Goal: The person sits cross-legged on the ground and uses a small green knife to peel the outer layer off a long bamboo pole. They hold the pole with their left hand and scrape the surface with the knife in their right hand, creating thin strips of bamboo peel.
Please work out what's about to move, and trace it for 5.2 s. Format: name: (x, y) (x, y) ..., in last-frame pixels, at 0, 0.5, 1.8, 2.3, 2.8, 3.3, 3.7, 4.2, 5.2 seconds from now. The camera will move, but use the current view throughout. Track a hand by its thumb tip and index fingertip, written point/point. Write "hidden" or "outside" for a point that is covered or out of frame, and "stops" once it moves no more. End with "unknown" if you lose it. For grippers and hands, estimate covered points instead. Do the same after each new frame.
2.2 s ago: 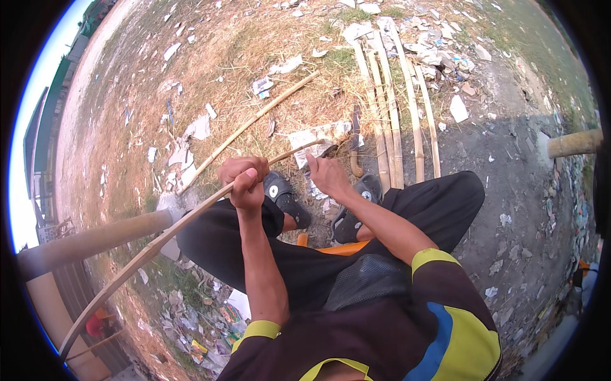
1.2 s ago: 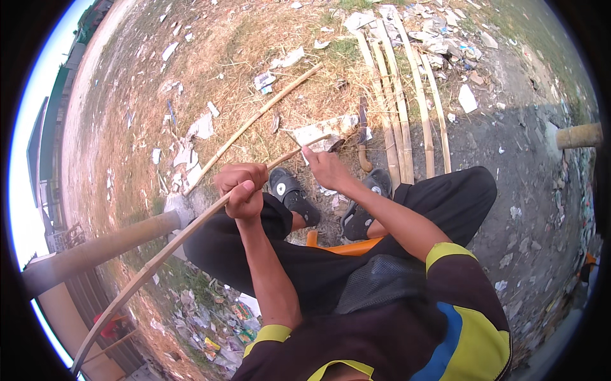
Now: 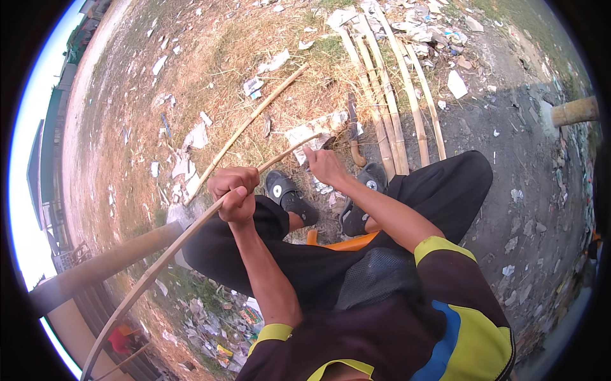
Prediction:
long split bamboo strip: (215, 207) (215, 211) (202, 207) (200, 210) (200, 211) (197, 210) (196, 208) (197, 206) (207, 209)
small green-handled knife: (305, 146) (310, 149) (286, 151) (305, 148) (323, 143) (314, 142) (321, 138) (317, 140) (300, 149)
left hand: (243, 193)/(237, 199) (242, 192)/(234, 200) (217, 178)/(225, 195) (215, 178)/(224, 196) (215, 179)/(222, 197) (209, 180)/(219, 198) (210, 179)/(219, 196) (212, 177)/(220, 194) (226, 180)/(232, 197)
right hand: (305, 151)/(315, 167) (313, 147)/(322, 162) (293, 150)/(303, 166) (306, 147)/(318, 160) (319, 142)/(329, 157) (318, 140)/(327, 154) (322, 138)/(328, 150) (319, 137)/(330, 151) (299, 151)/(315, 167)

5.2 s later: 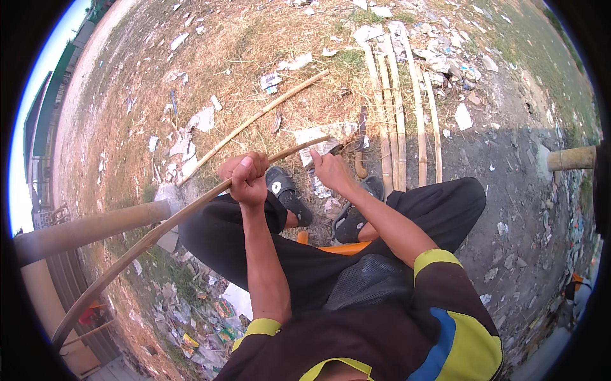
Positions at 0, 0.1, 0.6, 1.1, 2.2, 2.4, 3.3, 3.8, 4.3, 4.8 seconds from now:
long split bamboo strip: (220, 189) (224, 191) (231, 190) (230, 188) (214, 183) (220, 187) (221, 185) (224, 186) (211, 187) (198, 142)
small green-handled knife: (312, 150) (312, 149) (315, 146) (317, 152) (315, 146) (347, 160) (327, 147) (330, 142) (359, 133) (386, 153)
left hand: (247, 163)/(246, 181) (253, 166)/(249, 183) (266, 177)/(255, 181) (264, 175)/(251, 182) (252, 169)/(244, 181) (253, 170)/(244, 182) (247, 161)/(242, 179) (251, 164)/(246, 181) (230, 156)/(233, 177) (220, 116)/(224, 142)
right hand: (312, 151)/(322, 170) (314, 150)/(324, 169) (318, 151)/(327, 171) (318, 152)/(326, 171) (323, 149)/(332, 164) (343, 159)/(348, 172) (325, 146)/(330, 161) (329, 145)/(335, 160) (356, 139)/(360, 150) (353, 168)/(365, 160)

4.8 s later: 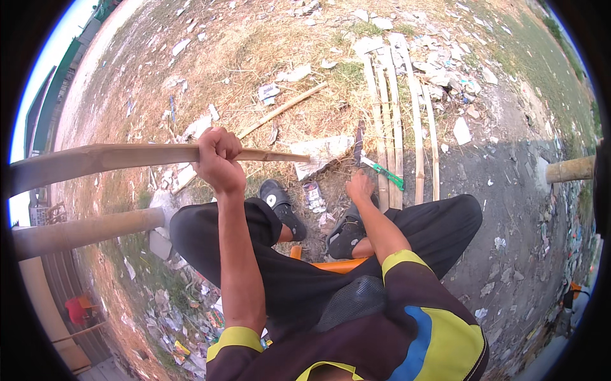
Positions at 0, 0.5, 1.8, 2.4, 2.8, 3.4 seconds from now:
long split bamboo strip: (191, 153) (203, 140) (205, 137) (181, 166) stops
machete with wooden handle: (358, 153) (363, 156) (322, 169) (318, 155) (324, 155) (323, 172)
left hand: (214, 128)/(217, 154) (226, 121)/(225, 144) (224, 120)/(227, 141) (194, 144)/(200, 166) (196, 150)/(201, 171) (199, 148)/(203, 169)
right hand: (350, 182)/(363, 174) (373, 163)/(371, 169) (336, 183)/(343, 185) (338, 180)/(342, 182) stops

